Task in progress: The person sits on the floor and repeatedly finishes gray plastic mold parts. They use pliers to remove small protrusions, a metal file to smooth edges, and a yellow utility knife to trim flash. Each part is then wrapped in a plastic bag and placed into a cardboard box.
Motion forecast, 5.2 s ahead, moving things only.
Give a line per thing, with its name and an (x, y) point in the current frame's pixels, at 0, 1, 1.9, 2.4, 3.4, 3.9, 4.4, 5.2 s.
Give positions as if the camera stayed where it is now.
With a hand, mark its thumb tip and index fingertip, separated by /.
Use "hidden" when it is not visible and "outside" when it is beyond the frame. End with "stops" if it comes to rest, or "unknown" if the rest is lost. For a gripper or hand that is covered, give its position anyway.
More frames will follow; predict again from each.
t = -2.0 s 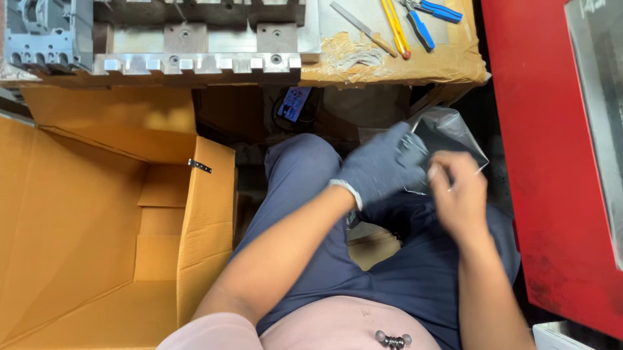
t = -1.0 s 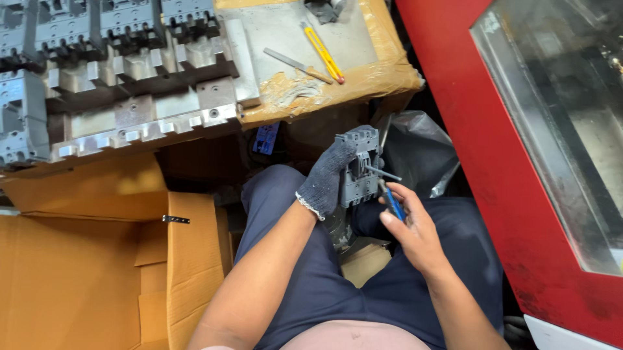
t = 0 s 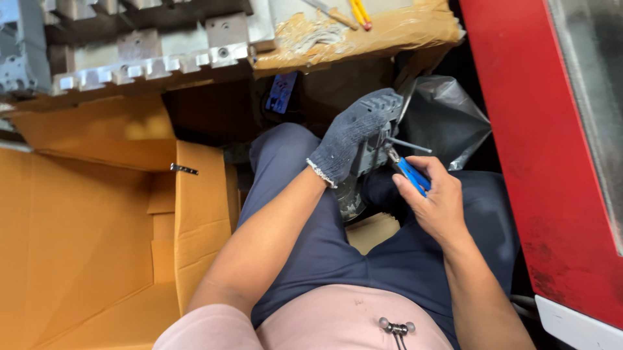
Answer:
gray plastic molded housing: (376, 138) (409, 149) (393, 130) (386, 138) (402, 128) (382, 75) outside (345, 2)
blue-handled cutting pliers: (409, 171) (446, 142) (405, 182) (407, 174) outside stops
flat metal file: (326, 10) (326, 10) (326, 10) (326, 10) (326, 10) (388, 20) (412, 120) (376, 98)
left hand: (382, 116)/(392, 95) (410, 179)/(412, 124) (398, 153)/(400, 97) (394, 133)/(401, 101) (404, 149)/(402, 112) (405, 128)/(407, 106) (361, 11)/outside (356, 21)/outside
right hand: (398, 179)/(407, 162) (451, 145)/(440, 142) (393, 189)/(404, 163) (411, 179)/(404, 160) (369, 13)/outside (398, 51)/(392, 34) (408, 131)/(396, 141) (343, 50)/(339, 63)

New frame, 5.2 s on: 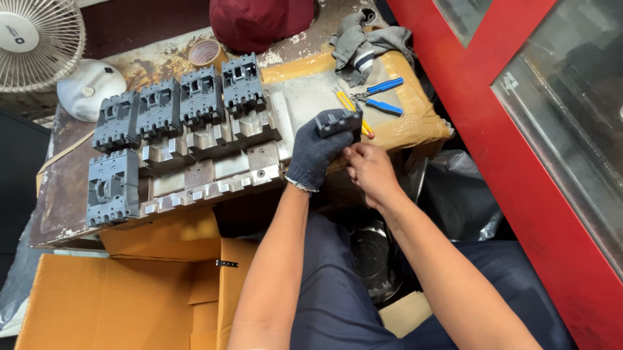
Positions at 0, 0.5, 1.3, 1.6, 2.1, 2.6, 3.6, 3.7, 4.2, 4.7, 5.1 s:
gray plastic molded housing: (340, 123) (339, 121) (422, 252) (379, 176) (338, 124) (335, 123) (344, 123) (354, 159) (389, 225) (374, 213) (388, 207)
flat metal file: (377, 193) (360, 183) (452, 208) (494, 206) (373, 183) (386, 200) (407, 227) (426, 224) (424, 222) (420, 211) (347, 147)
left hand: (351, 136)/(350, 114) (350, 135)/(345, 111) (423, 279)/(404, 209) (392, 190)/(379, 147) (346, 136)/(341, 108) (345, 133)/(340, 105) (349, 134)/(341, 103) (347, 153)/(342, 129) (378, 239)/(367, 195) (378, 224)/(368, 189) (411, 213)/(411, 210)
right hand: (346, 153)/(344, 163) (362, 185)/(361, 197) (439, 212)/(431, 215) (472, 203)/(461, 206) (373, 185)/(368, 198) (346, 151)/(343, 161) (407, 229)/(404, 240) (423, 229)/(418, 240) (424, 224)/(418, 232) (426, 220)/(419, 221) (365, 156)/(365, 139)

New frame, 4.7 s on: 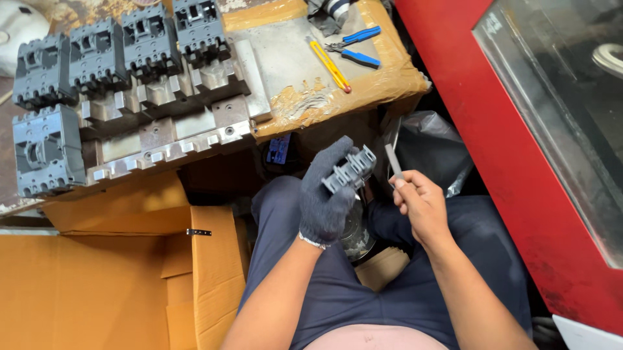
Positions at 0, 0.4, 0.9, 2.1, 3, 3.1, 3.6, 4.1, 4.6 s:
gray plastic molded housing: (350, 171) (363, 168) (373, 165) (366, 182) (390, 214) (393, 213) (375, 182) (353, 176) (355, 177)
flat metal file: (396, 168) (326, 99) (306, 95) stops
yellow utility knife: (330, 65) (330, 65) (342, 67) (380, 216) (422, 199) (425, 199) (405, 221) (377, 216) (376, 218)
left hand: (355, 182)/(343, 147) (384, 176)/(382, 173) (368, 159)/(362, 145) (371, 182)/(369, 165) (390, 181)/(400, 168) (391, 183)/(404, 173) (358, 153)/(381, 159) (336, 151)/(357, 152) (339, 154)/(359, 152)
right hand: (399, 181)/(391, 182) (338, 115)/(339, 96) (351, 79)/(353, 60) (380, 223)/(378, 217) (412, 195)/(413, 187) (410, 199)/(413, 190) (386, 218)/(397, 206) (373, 216)/(374, 210) (369, 215)/(370, 211)

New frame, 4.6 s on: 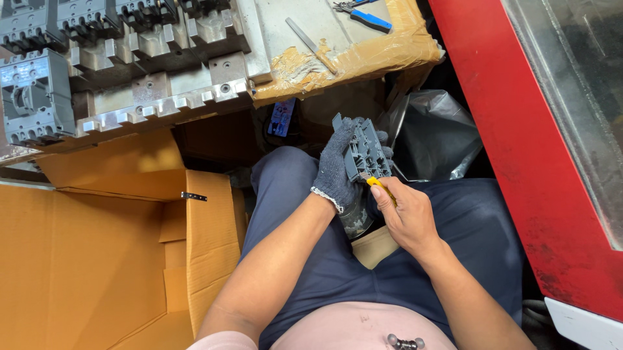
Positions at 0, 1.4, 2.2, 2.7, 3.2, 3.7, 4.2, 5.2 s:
gray plastic molded housing: (363, 149) (352, 139) (342, 138) (341, 140) (340, 141) (342, 138) (360, 143) (366, 148)
yellow utility knife: (382, 190) (367, 203) (373, 184) (384, 173) (380, 173) (392, 178) (382, 186) (375, 174)
left hand: (348, 124)/(369, 123) (339, 128)/(359, 109) (326, 125)/(348, 110) (319, 120)/(341, 111) (317, 121)/(340, 111) (318, 122)/(344, 104) (338, 132)/(368, 110) (357, 145)/(369, 113)
right hand: (375, 188)/(375, 184) (360, 204)/(362, 193) (373, 192)/(375, 180) (384, 179)/(387, 166) (380, 180)/(381, 170) (391, 181)/(381, 175) (383, 195)/(387, 199) (374, 183)/(387, 191)

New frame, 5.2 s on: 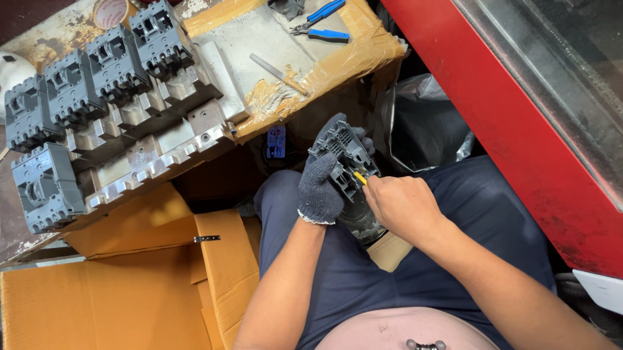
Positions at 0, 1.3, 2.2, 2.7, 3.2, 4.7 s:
gray plastic molded housing: (344, 158) (334, 169) (329, 162) (321, 160) stops
yellow utility knife: (363, 180) (383, 175) (339, 236) (371, 186) (365, 189) (372, 188)
left hand: (332, 159)/(340, 123) (318, 150)/(342, 131) (310, 147)/(325, 122) (301, 145)/(315, 119) (302, 150)/(311, 121) (293, 151)/(308, 117)
right hand: (364, 189)/(379, 194) (389, 175)/(379, 183) (344, 237)/(344, 235) (372, 196)/(363, 176) stops

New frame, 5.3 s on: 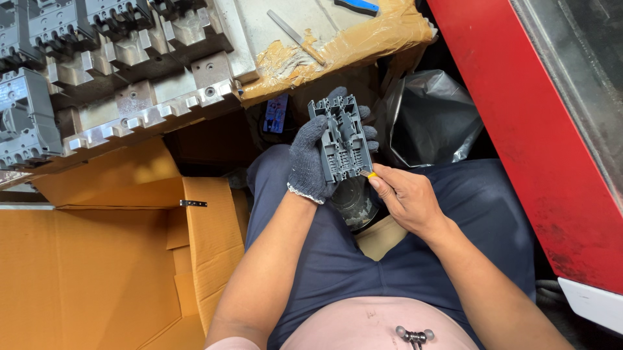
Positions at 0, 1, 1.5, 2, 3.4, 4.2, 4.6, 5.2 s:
gray plastic molded housing: (341, 138) (339, 132) (339, 135) (340, 137) (353, 140) (367, 147) (356, 145) (359, 148)
yellow utility knife: (373, 176) (336, 227) (374, 174) (358, 204) (413, 166) (374, 169) (400, 169) (400, 179)
left hand: (321, 120)/(344, 92) (325, 115)/(336, 93) (324, 118)/(338, 93) (326, 118)/(335, 94) (329, 141)/(353, 91) (362, 154)/(376, 107) (331, 136)/(361, 90) (332, 120)/(360, 103)
right hand: (372, 179)/(368, 164) (340, 223)/(333, 219) (371, 177)/(366, 174) (355, 209)/(351, 204) (411, 172)/(398, 158) (373, 180)/(384, 183) (398, 177)/(395, 167) (382, 189)/(390, 165)

